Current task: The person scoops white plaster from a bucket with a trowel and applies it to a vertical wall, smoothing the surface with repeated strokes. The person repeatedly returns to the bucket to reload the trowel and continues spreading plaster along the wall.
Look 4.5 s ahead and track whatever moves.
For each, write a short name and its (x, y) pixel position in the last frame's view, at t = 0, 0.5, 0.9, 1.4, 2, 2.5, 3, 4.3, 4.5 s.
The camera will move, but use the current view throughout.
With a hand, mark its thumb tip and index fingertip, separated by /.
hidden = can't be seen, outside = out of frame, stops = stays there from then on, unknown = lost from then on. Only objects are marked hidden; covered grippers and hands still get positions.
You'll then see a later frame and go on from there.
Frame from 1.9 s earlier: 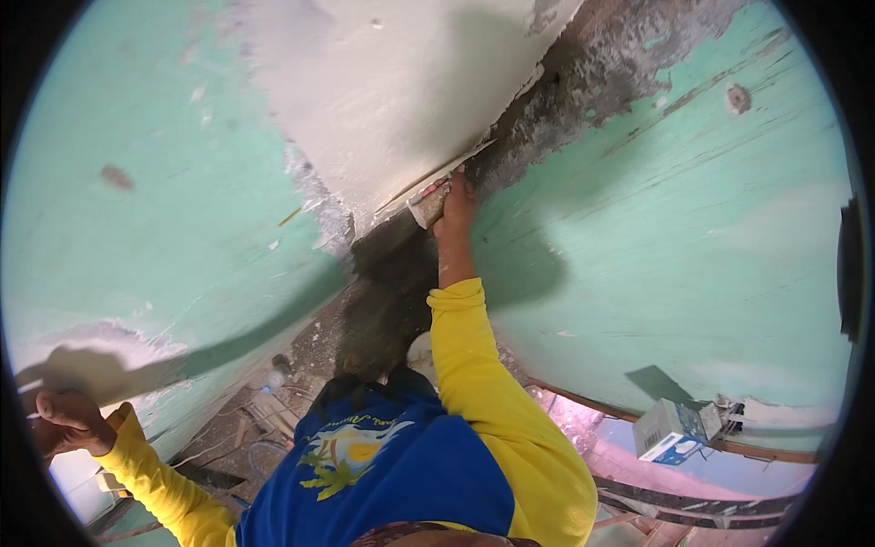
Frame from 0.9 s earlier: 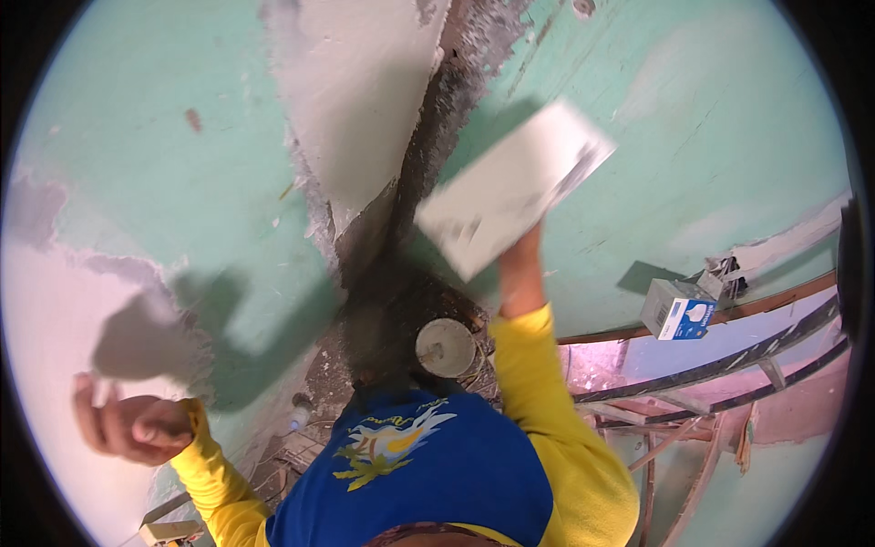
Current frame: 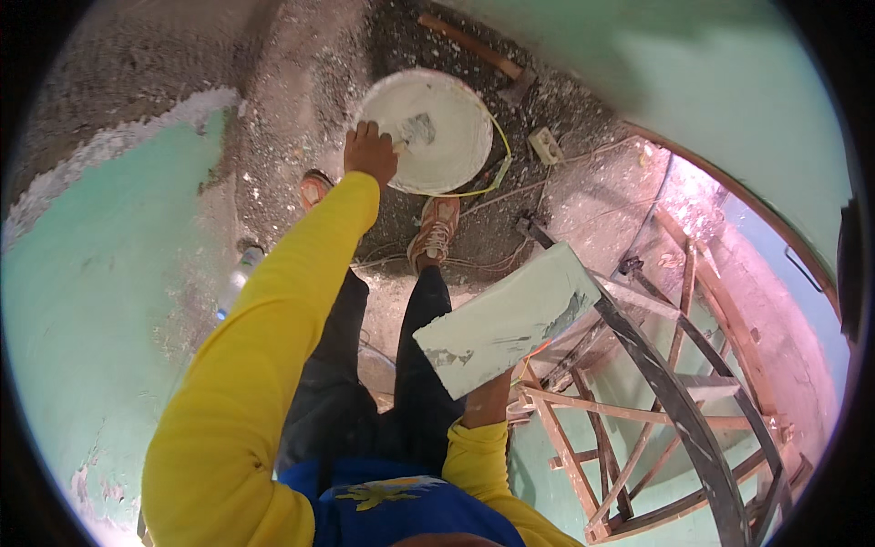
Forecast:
large rectangular plastering trowel: (509, 321) (488, 332) (504, 295) (456, 214) (477, 194) (420, 224) hidden hidden hidden
small putty knife with wooden handle: (410, 134) (422, 144) (415, 137) (399, 181) (378, 168) (359, 180) hidden hidden hidden
left hand: (391, 155)/(383, 140) (419, 168)/(409, 175) (391, 169)/(387, 153) (377, 209)/(375, 184) (369, 211)/(357, 193) (260, 208)/(256, 192) unknown
right hand: (506, 332)/(492, 316) (491, 348)/(479, 337) (509, 303)/(496, 293) (456, 229)/(444, 224) (461, 216)/(449, 209) (400, 212)/(382, 187) unknown

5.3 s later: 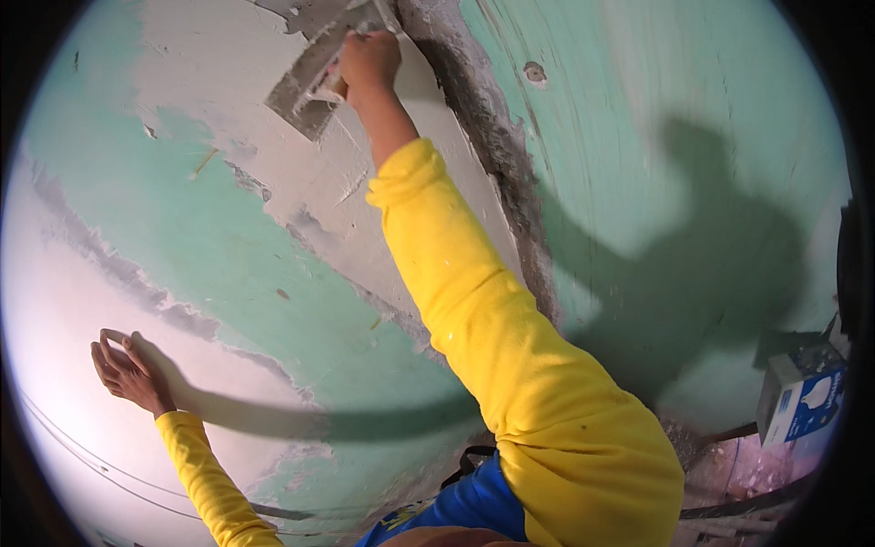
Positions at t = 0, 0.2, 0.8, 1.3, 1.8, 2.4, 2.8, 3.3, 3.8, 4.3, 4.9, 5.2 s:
large rectangular plastering trowel: (328, 68) (296, 64) (392, 96) (411, 90) (455, 167) (439, 296) (447, 234) (342, 96) (385, 112) (348, 121) (448, 141) (477, 201)
right hand: (349, 34)/(356, 37) (307, 32)/(321, 31) (376, 89)/(396, 81) (398, 71)/(415, 61) (451, 163)/(462, 157) (445, 296)/(451, 290) (465, 219)/(466, 219) (362, 62)/(366, 67) (372, 93)/(387, 92) (340, 118)/(354, 104) (440, 132)/(451, 123) (472, 198)/(480, 187)

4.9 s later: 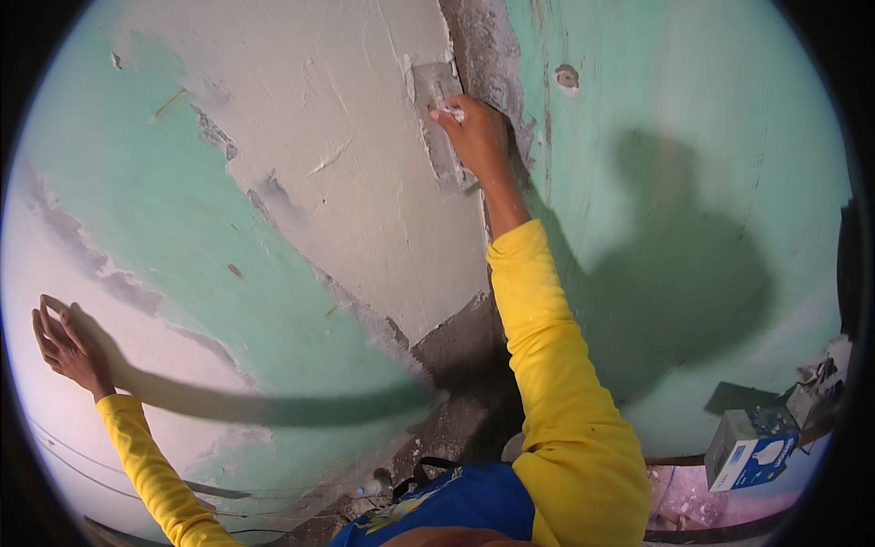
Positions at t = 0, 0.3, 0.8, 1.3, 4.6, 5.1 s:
large rectangular plastering trowel: (444, 126) (459, 195) (440, 239) (443, 302) (423, 291) (383, 99)
right hand: (438, 115)/(452, 107) (454, 191)/(464, 181) (437, 235)/(443, 231) (456, 277)/(455, 279) (422, 269)/(428, 271) (397, 72)/(402, 79)

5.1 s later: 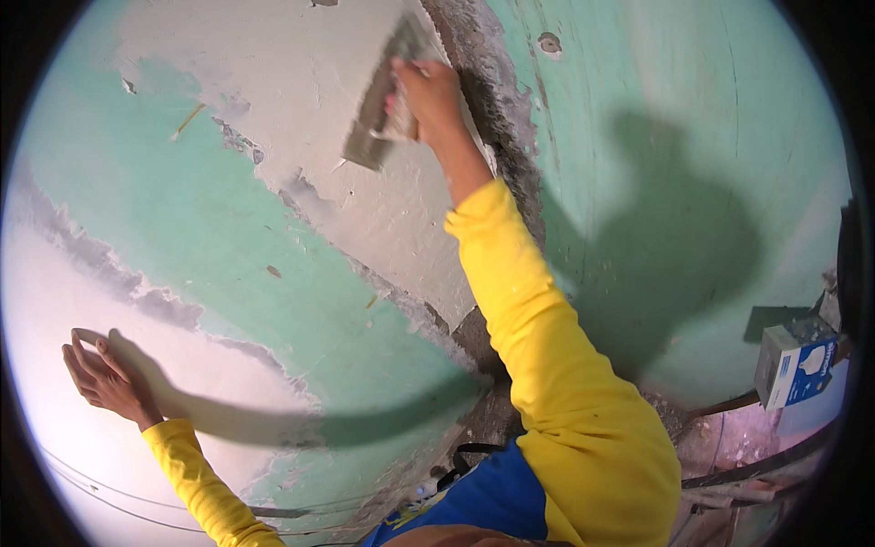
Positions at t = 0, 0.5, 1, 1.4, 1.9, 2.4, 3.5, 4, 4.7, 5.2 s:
large rectangular plastering trowel: (386, 96) (423, 179) (421, 186) (481, 307) (431, 179) (426, 175) (602, 501) (603, 507) (591, 462) (592, 461)
right hand: (394, 69)/(399, 75) (405, 180)/(414, 180) (422, 181)/(428, 177) (486, 293)/(488, 294) (443, 159)/(446, 160) (442, 170)/(443, 151) (610, 503)/(602, 498) (609, 508)/(602, 506) (598, 467)/(589, 462) (584, 471)/(576, 467)

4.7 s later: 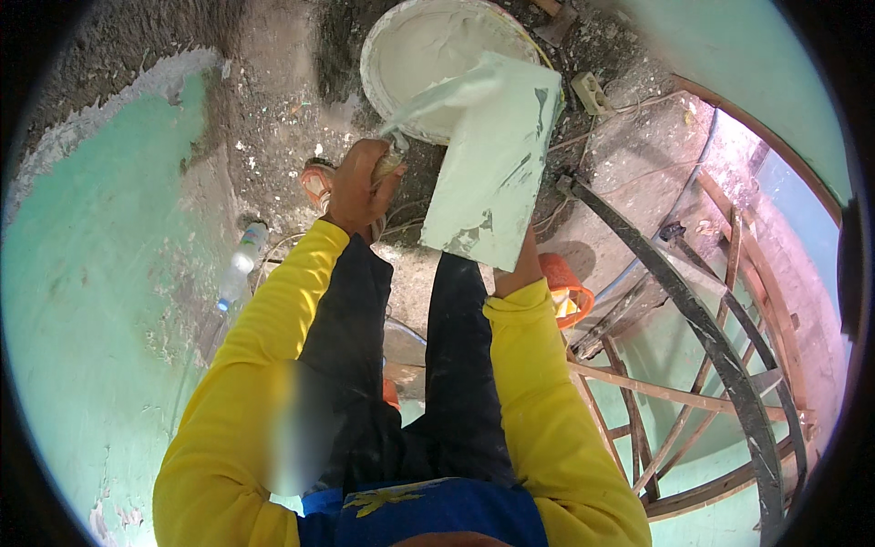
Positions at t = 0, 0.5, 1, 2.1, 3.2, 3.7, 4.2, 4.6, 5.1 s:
large rectangular plastering trowel: (494, 161) (496, 147) (513, 208) hidden hidden hidden hidden hidden hidden
small putty knife with wooden handle: (409, 118) (401, 130) (399, 99) hidden hidden hidden hidden hidden hidden
left hand: (398, 170)/(388, 145) (398, 169)/(383, 152) (309, 166)/(307, 138) unknown
right hand: (515, 177)/(490, 160) (482, 175)/(461, 162) (459, 206)/(437, 186) unknown

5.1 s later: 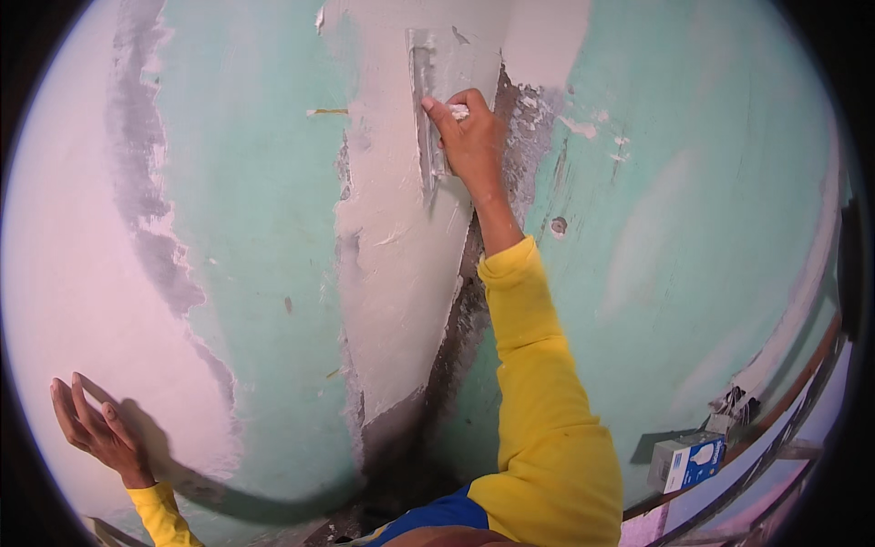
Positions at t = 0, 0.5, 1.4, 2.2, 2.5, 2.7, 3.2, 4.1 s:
large rectangular plastering trowel: (431, 115) (441, 111) (473, 111) (489, 108) (445, 52) (412, 39) (501, 133) (441, 218)
right hand: (444, 100)/(467, 109) (445, 74)/(458, 84) (470, 102)/(494, 106) (494, 81)/(500, 97) (446, 20)/(458, 40) (400, 8)/(419, 26) (509, 113)/(510, 126) (445, 199)/(454, 200)

